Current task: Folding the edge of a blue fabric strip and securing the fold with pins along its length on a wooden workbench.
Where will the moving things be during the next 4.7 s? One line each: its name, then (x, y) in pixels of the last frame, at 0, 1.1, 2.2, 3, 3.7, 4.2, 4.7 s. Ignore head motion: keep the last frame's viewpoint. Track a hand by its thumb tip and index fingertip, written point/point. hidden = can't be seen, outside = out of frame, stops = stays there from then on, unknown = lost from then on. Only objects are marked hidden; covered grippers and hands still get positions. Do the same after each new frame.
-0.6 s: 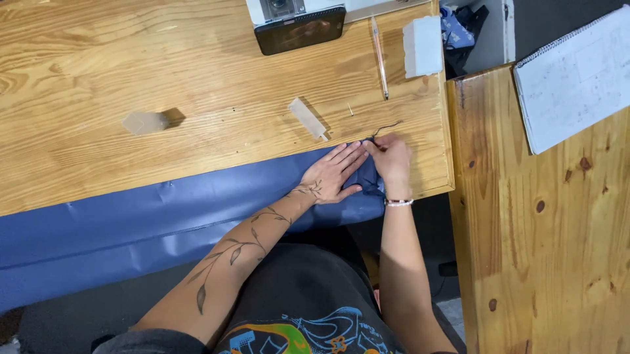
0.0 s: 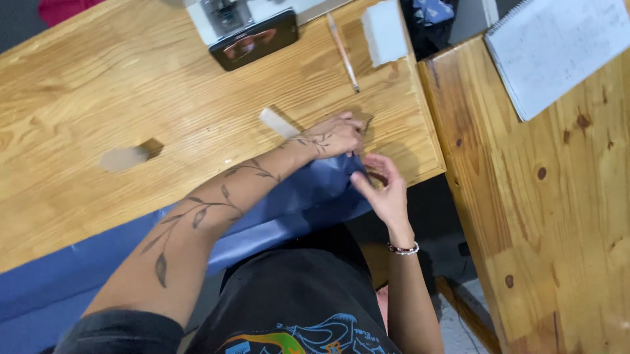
blue fabric strip: (219, 228) (232, 219) (235, 227) (169, 233) (146, 254) (131, 263) (132, 264)
left hand: (353, 122)/(358, 135) (341, 153)/(341, 142) (358, 139)/(360, 130) (326, 165)/(330, 156) (230, 242)/(232, 212) (202, 249)/(200, 222) (204, 253)/(197, 222)
right hand: (354, 178)/(365, 162) (369, 174)/(370, 175) (348, 149)/(355, 140) (353, 145)/(349, 132) (308, 164)/(349, 132) (292, 175)/(346, 134) (301, 166)/(350, 133)

